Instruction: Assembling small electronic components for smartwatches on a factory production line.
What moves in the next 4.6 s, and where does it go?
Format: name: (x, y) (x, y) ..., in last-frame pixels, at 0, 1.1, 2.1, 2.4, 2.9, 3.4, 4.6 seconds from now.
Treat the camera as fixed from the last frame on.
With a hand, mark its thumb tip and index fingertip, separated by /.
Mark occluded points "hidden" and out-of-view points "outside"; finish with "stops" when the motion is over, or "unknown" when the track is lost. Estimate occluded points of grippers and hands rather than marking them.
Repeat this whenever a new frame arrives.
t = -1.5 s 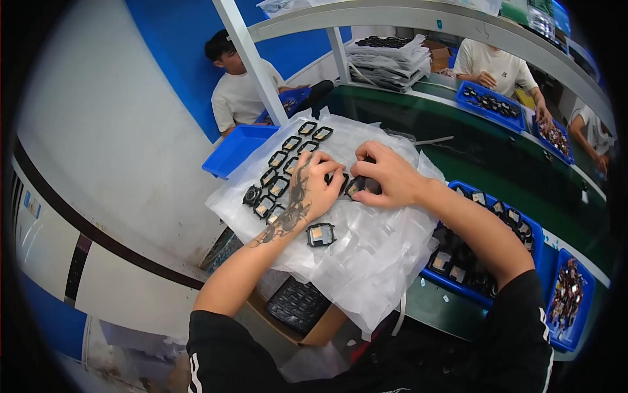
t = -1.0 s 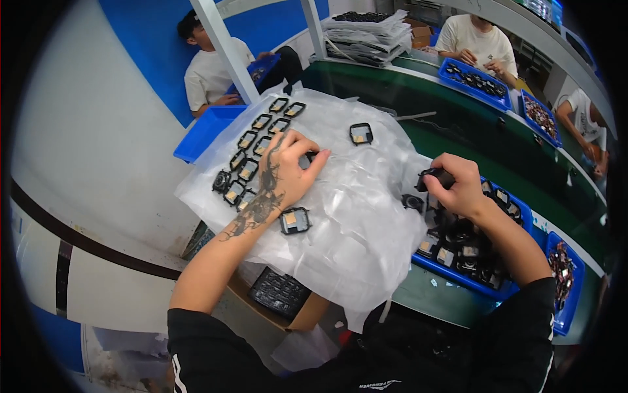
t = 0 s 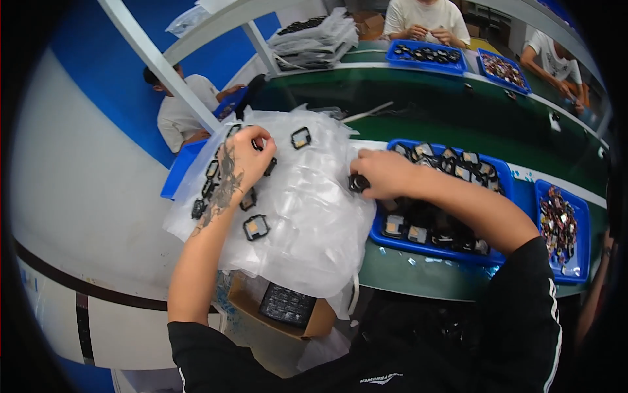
bunch of black watch cases: (260, 144) (236, 146) hidden hidden hidden hidden hidden
bunch of black watch cases: (256, 228) (256, 228) (256, 228) (255, 219) (230, 174) (231, 174) (250, 138)
bunch of black watch cases: (204, 217) (204, 217) (204, 217) (204, 217) (209, 215) hidden (219, 192)
left hand: (269, 142)/(265, 141) (219, 92)/(231, 117) (466, 298)/(469, 286) (219, 229)/(202, 217) (226, 218)/(216, 204) (199, 184)/(201, 167) (238, 184)/(225, 183)
right hand: (366, 190)/(356, 173) (353, 118)/(359, 119) (264, 218)/(242, 194) (267, 229)/(250, 212) (236, 176)/(230, 168) (242, 178)/(227, 169) (256, 143)/(245, 127)

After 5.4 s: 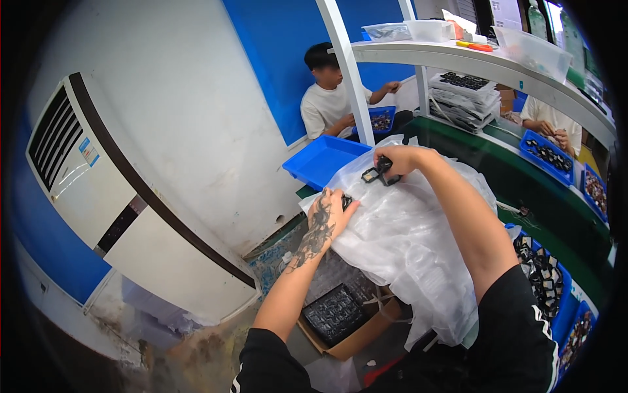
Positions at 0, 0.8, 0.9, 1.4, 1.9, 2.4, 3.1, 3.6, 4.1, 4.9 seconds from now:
bunch of black watch cases: (387, 170) (402, 156) (401, 159) (398, 163) (389, 154) (393, 141) (377, 163) (475, 217) (551, 273) hidden
bunch of black watch cases: (345, 202) (352, 171) (374, 168) (376, 172) (375, 175) (375, 176) (369, 172) (353, 165) (347, 164) hidden
left hand: (358, 205)/(340, 197) (363, 173)/(350, 166) (380, 171)/(366, 160) (384, 182)/(373, 169) (380, 182)/(370, 169) (381, 181)/(371, 166) (377, 181)/(363, 162) (357, 168)/(350, 158) (353, 165)/(346, 154) (543, 269)/(547, 255)
right hand: (386, 181)/(377, 167) (402, 163)/(402, 153) (401, 168)/(399, 154) (400, 173)/(394, 161) (392, 164)/(390, 153) (388, 152)/(390, 141) (380, 168)/(372, 156) (373, 163)/(373, 157) (543, 282)/(550, 263) (548, 291)/(557, 277)

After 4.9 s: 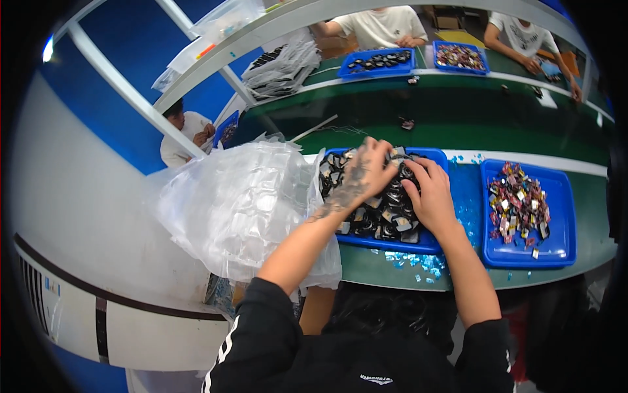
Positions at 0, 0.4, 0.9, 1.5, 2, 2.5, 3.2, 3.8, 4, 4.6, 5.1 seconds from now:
thin white packing sheet: (245, 211) (245, 211) (258, 221) (245, 321) hidden hidden hidden hidden hidden hidden hidden
black watch case: hidden hidden hidden hidden hidden hidden hidden hidden (361, 177) (414, 192) (416, 189)
small red circuit board with battery: hidden hidden hidden hidden hidden hidden hidden hidden (529, 246) (527, 245) (461, 226)
left hand: (389, 166)/(387, 151) (333, 166)/(317, 142) (210, 211)/(206, 209) (246, 330)/(241, 327) (284, 287)/(285, 286) (286, 236)/(284, 232) (285, 272)/(276, 260) (363, 186)/(359, 169) (364, 180)/(362, 171) (415, 189)/(418, 181) (420, 192)/(430, 184)
right hand: (405, 183)/(410, 163) (413, 187)/(414, 164) (408, 181)/(412, 159) (425, 161)/(426, 151) (426, 167)/(428, 163) outside/(323, 359) (540, 306)/(533, 285) (521, 261)/(522, 256) (526, 258)/(528, 252) (523, 249)/(525, 247) (478, 216)/(480, 209)

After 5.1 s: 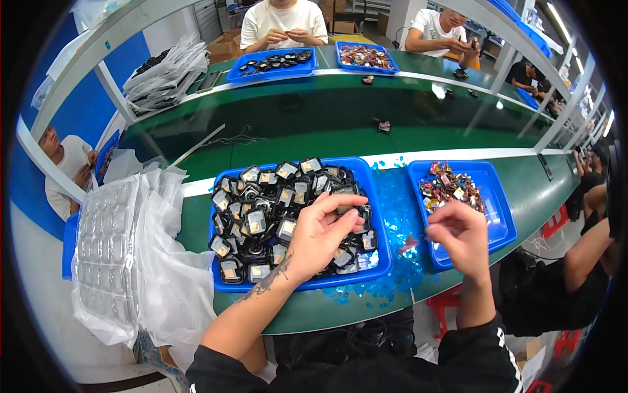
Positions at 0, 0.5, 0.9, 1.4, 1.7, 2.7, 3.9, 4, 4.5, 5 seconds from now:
black watch case: (349, 211) (338, 215) (356, 220) (362, 222) (369, 236) hidden (397, 226) (398, 226) (403, 229) (394, 233)
small red circuit board with battery: (411, 243) (379, 239) (383, 243) (383, 244) (383, 241) (371, 268) (385, 256) (386, 257) (391, 258) (398, 249)
left hand: (356, 215)/(365, 202) (371, 243)/(371, 234) (373, 251)/(374, 239) (369, 249)/(372, 238) (369, 250)/(376, 241) (352, 217)/(346, 198) (370, 245)/(372, 218) (370, 246)/(372, 219) (367, 239)/(369, 211) (373, 249)/(389, 232)
right hand: (428, 229)/(429, 221) (385, 227)/(385, 222) (386, 229)/(380, 239) (395, 233)/(389, 234) (387, 233)/(383, 242) (386, 246)/(380, 240) (383, 240)/(386, 234) (384, 241)/(386, 235) (381, 260)/(404, 233) (398, 247)/(394, 238)

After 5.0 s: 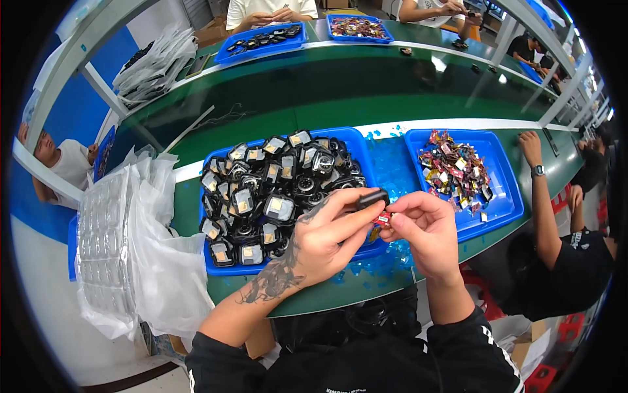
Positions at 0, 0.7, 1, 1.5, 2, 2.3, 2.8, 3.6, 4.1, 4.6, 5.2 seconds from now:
black watch case: (371, 200) (373, 214) (370, 207) (356, 208) (345, 118) (370, 108) (394, 104) stops
small red circuit board with battery: (382, 221) (377, 228) (374, 225) (360, 226) (352, 131) (361, 103) (390, 98) stops
black watch case: hidden hidden hidden hidden hidden (253, 203) (320, 167) (353, 200) (367, 201) (357, 206) (365, 210)
small red circuit board with battery: hidden hidden hidden hidden hidden hidden (431, 166) (438, 200) (386, 227) (380, 219) (393, 234)
left hand: (366, 222)/(382, 203) (374, 234)/(382, 221) (368, 229)/(379, 201) (370, 220)/(368, 177) (261, 180)/(256, 160) (253, 214)/(259, 192) (322, 163)/(322, 153) (360, 216)/(374, 207) (385, 239)/(390, 216) (370, 230)/(369, 222) (383, 232)/(388, 230)
right hand: (393, 219)/(388, 210) (389, 230)/(394, 213) (383, 223)/(395, 199) (376, 220)/(388, 186) (365, 120)/(370, 103) (364, 116)/(375, 105) (432, 171)/(432, 163) (441, 206)/(441, 196) (413, 216)/(422, 210) (377, 222)/(388, 218) (399, 220)/(391, 207)

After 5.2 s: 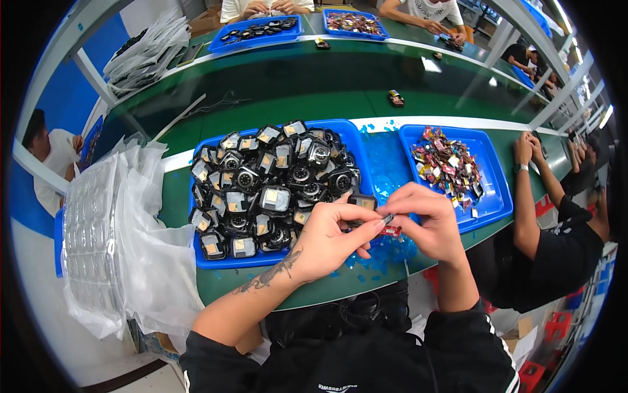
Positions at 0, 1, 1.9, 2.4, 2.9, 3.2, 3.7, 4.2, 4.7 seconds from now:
black watch case: (362, 203) (374, 195) (371, 191) (368, 202) (369, 212) (377, 209) (371, 105) (384, 103) (398, 101)
small red circuit board with battery: (390, 228) (369, 228) (382, 216) (376, 236) (376, 238) (380, 232) (367, 118) (378, 108) (393, 93)
black watch case: hidden hidden hidden hidden hidden hidden hidden (276, 179) (339, 208)
left hand: (380, 226)/(384, 224) (363, 218)/(369, 183) (359, 216)/(382, 193) (367, 225)/(373, 216) (370, 227)/(377, 208) (372, 228)/(378, 193) (309, 196)/(300, 172) (280, 188)/(277, 173) (336, 198)/(343, 187)
right hand: (395, 214)/(388, 201) (377, 211)/(379, 205) (386, 224)/(390, 204) (397, 220)/(393, 211) (382, 224)/(391, 191) (380, 219)/(393, 185) (373, 118)/(377, 96) (345, 115)/(349, 107) (423, 203)/(425, 196)

